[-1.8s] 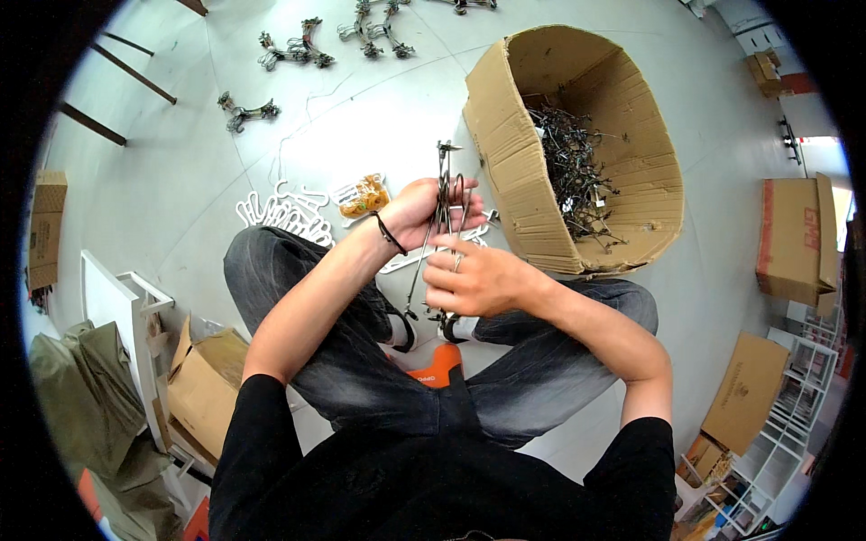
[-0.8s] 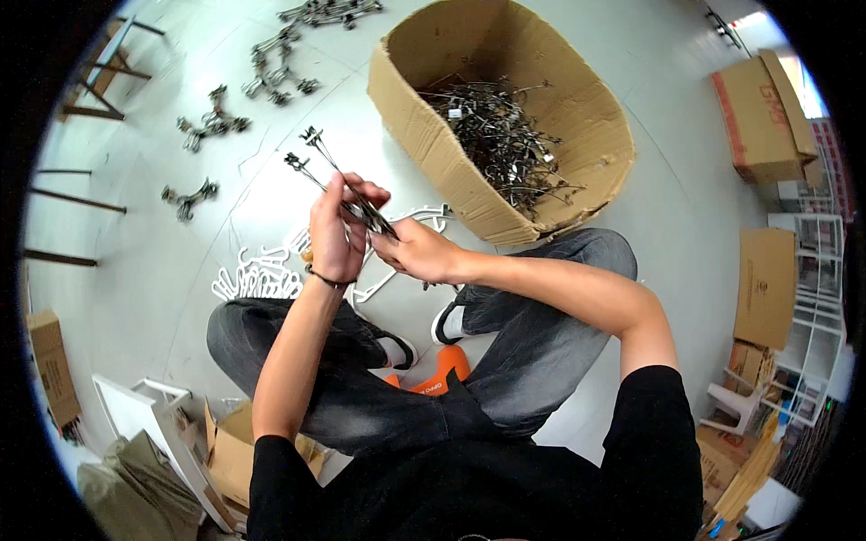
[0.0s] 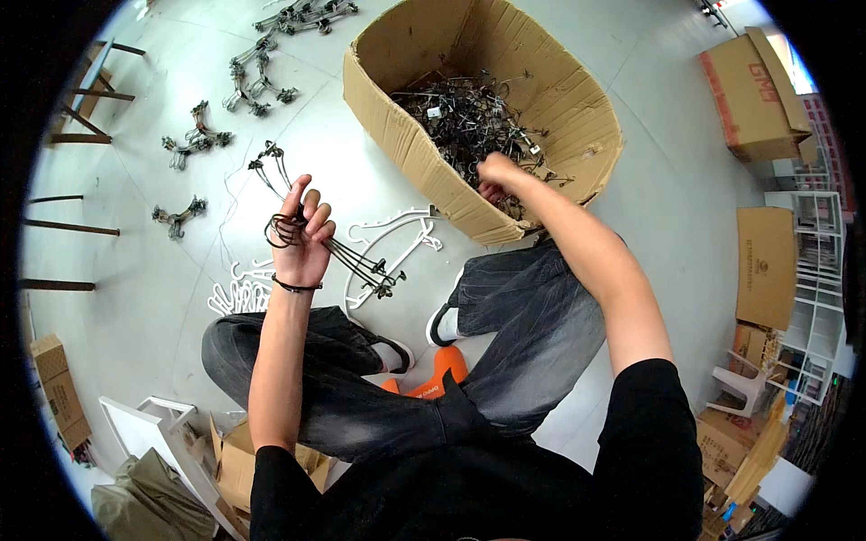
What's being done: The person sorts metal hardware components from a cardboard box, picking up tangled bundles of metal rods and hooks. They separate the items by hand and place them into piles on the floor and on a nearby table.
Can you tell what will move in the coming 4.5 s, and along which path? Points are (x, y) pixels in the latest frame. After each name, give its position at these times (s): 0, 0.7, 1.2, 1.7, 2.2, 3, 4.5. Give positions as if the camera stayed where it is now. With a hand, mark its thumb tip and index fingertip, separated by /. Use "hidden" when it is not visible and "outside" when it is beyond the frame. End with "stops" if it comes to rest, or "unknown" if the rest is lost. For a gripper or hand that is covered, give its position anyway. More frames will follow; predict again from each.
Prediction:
metal clip hanger: hidden (531, 122) (562, 121) (574, 88) (547, 124) (522, 98) (547, 115)
left hand: (305, 182)/(321, 172) (288, 183)/(301, 172) (291, 182)/(304, 173) (298, 183)/(308, 175) stops
right hand: (494, 167)/(501, 176) (553, 123)/(562, 133) (592, 121)/(599, 134) (605, 103)/(602, 122) (551, 133)/(549, 138) (511, 100)/(517, 110) (557, 114)/(549, 125)

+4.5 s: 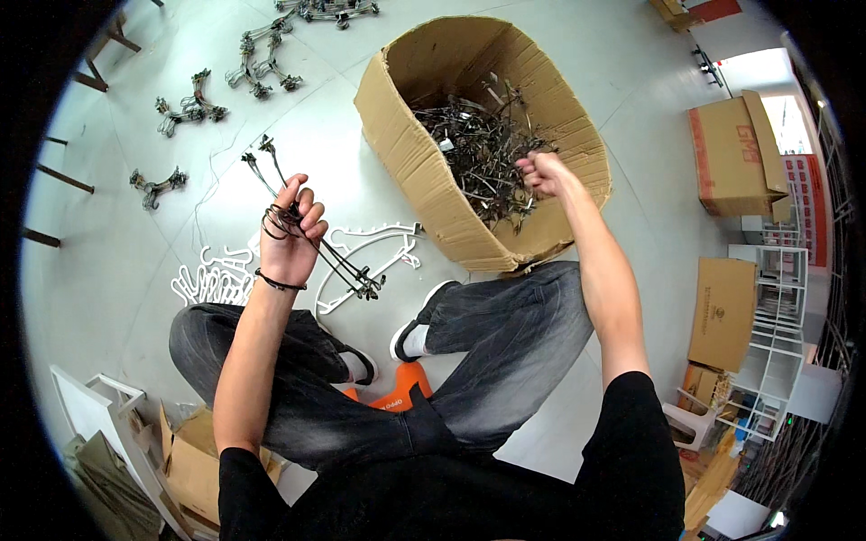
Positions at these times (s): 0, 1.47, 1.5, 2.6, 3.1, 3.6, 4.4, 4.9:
bunch of metal clip hangers: (299, 222) (345, 240) (343, 236) (284, 212) (280, 213) (297, 210) (340, 232) (318, 222)
metal clip hanger: (520, 146) (348, 233) (348, 233) hidden hidden hidden hidden hidden
metal clip hanger: hidden hidden hidden hidden (534, 138) (577, 125) (352, 226) hidden
left hand: (288, 185)/(300, 179) (336, 207)/(352, 207) (330, 203)/(346, 205) (261, 175)/(274, 163) (269, 180)/(275, 162) (292, 178)/(297, 161) (340, 196)/(357, 190) (314, 190)/(324, 180)
right hand: (529, 146)/(520, 155) (360, 255)/(360, 193) (358, 251)/(359, 194) (497, 121)/(495, 131) (537, 130)/(527, 128) (583, 135)/(564, 131) (382, 227)/(384, 226) (535, 133)/(539, 119)

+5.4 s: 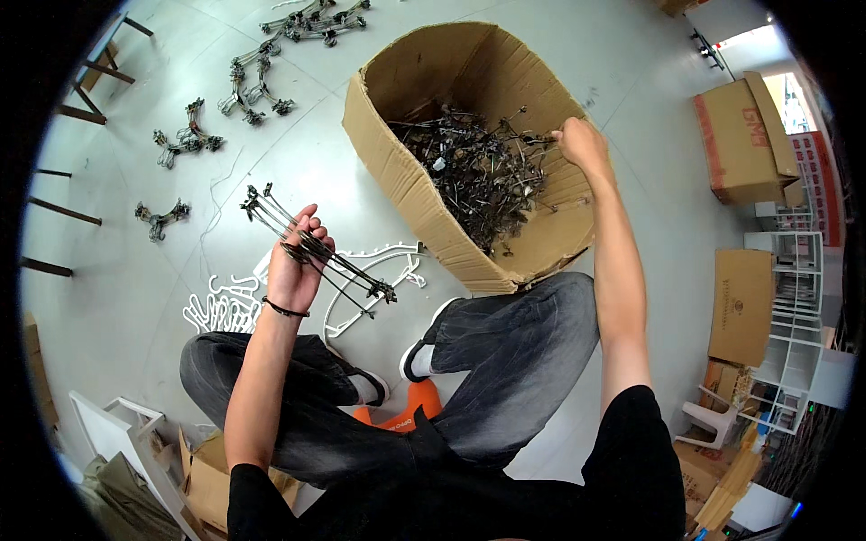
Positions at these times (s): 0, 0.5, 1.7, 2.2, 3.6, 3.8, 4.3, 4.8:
bunch of metal clip hangers: (311, 249) (307, 240) (296, 242) (324, 261) (287, 249) (286, 248) (282, 245) (278, 247)
metal clip hanger: (533, 141) (545, 170) (615, 152) (346, 248) hidden hidden hidden hidden
metal clip hanger: hidden hidden hidden hidden (528, 177) (510, 192) (533, 179) (553, 177)
left hand: (303, 219)/(314, 205) (292, 213)/(305, 195) (287, 218)/(295, 198) (308, 224)/(344, 202) (268, 224)/(273, 206) (274, 224)/(279, 205) (266, 223)/(269, 206) (265, 227)/(268, 208)
right hand: (558, 136)/(568, 143) (547, 183)/(554, 190) (646, 150)/(628, 156) (385, 294)/(363, 277) (545, 181)/(551, 181) (524, 199)/(528, 205) (557, 185)/(554, 196) (582, 184)/(578, 200)

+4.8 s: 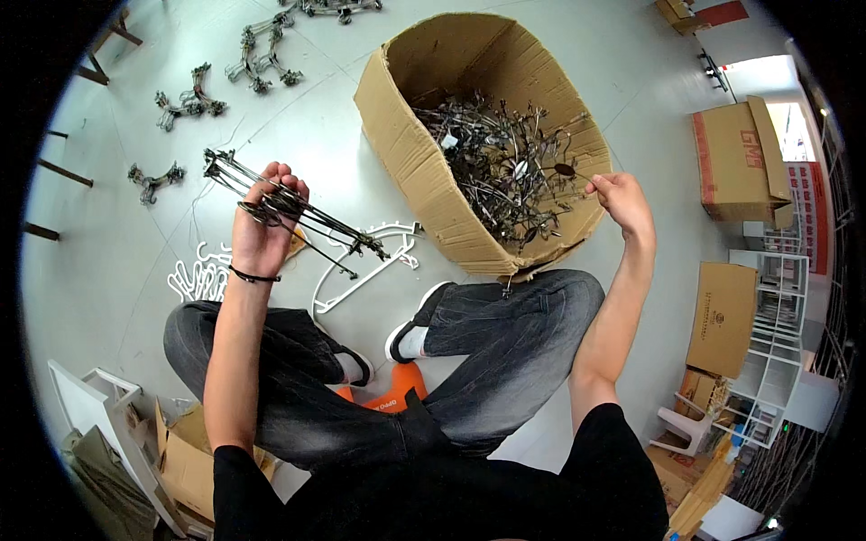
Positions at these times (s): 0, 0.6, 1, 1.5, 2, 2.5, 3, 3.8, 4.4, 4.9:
metal clip hanger: (564, 170) (558, 171) (528, 191) (526, 182) (514, 181) (533, 178) (548, 163) (534, 183) (540, 137) (599, 105)
right hand: (591, 180)/(586, 195) (580, 177)/(574, 192) (530, 190)/(527, 201) (518, 182)/(528, 184) (518, 178)/(520, 179) (536, 183)/(546, 180) (562, 177)/(565, 180) (555, 200)/(559, 203) (553, 166)/(551, 170) (583, 139)/(578, 142)

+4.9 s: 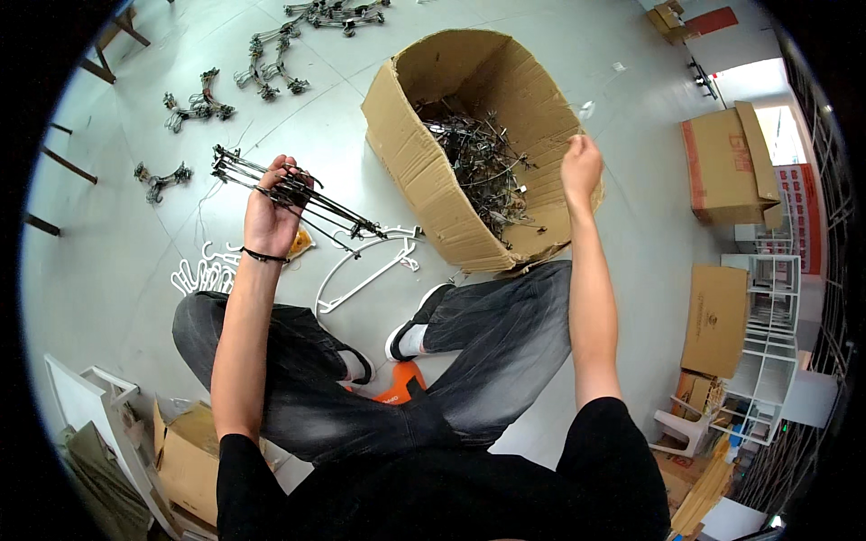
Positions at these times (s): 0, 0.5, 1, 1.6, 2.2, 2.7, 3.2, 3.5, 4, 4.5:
bunch of metal clip hangers: (292, 192) (341, 208) (350, 209) (350, 214) (315, 207) (304, 202) (305, 203) (313, 200) (308, 201) (304, 200)
metal clip hanger: (585, 114) (376, 170) (361, 191) (356, 195) hidden hidden hidden hidden hidden hidden
metal clip hanger: hidden hidden hidden hidden hidden hidden (528, 182) (530, 178) (531, 169) (544, 148)
left hand: (284, 171)/(287, 157) (337, 181)/(358, 155) (342, 179)/(360, 167) (343, 178)/(354, 177) (304, 171)/(310, 168) (293, 170)/(298, 165) (296, 172)/(299, 169) (304, 170)/(308, 167) (296, 169)/(299, 166) (293, 170)/(297, 164)
right hand: (570, 144)/(566, 148) (418, 201)/(416, 216) (395, 221)/(390, 228) (380, 244)/(381, 260) (499, 186)/(503, 186) (518, 178)/(522, 177) (529, 172)/(532, 182) (520, 175)/(517, 181) (528, 163)/(527, 163) (538, 161)/(536, 164)

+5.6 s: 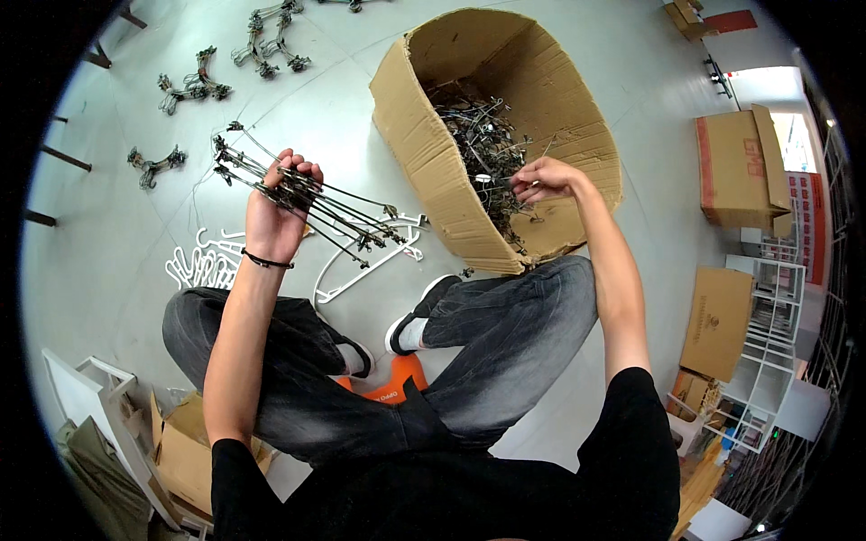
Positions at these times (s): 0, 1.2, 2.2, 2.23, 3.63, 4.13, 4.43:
bunch of metal clip hangers: (300, 192) (299, 189) (298, 192) (304, 189) (333, 208) (321, 205) (321, 199)
metal clip hanger: (511, 181) (535, 171) (629, 132) (667, 130) (345, 192) (344, 185) (336, 179)
metal clip hanger: hidden hidden hidden hidden (507, 223) (545, 184) (544, 165)
left hand: (287, 159)/(291, 152) (287, 159)/(289, 151) (292, 159)/(296, 150) (293, 160)/(297, 150) (325, 179)/(333, 162) (311, 172)/(316, 155) (311, 170)/(317, 150)
right hand: (526, 168)/(522, 176) (528, 181)/(536, 176) (617, 120)/(613, 114) (657, 108)/(652, 96) (495, 236)/(517, 243) (569, 181)/(574, 190) (570, 170)/(574, 182)

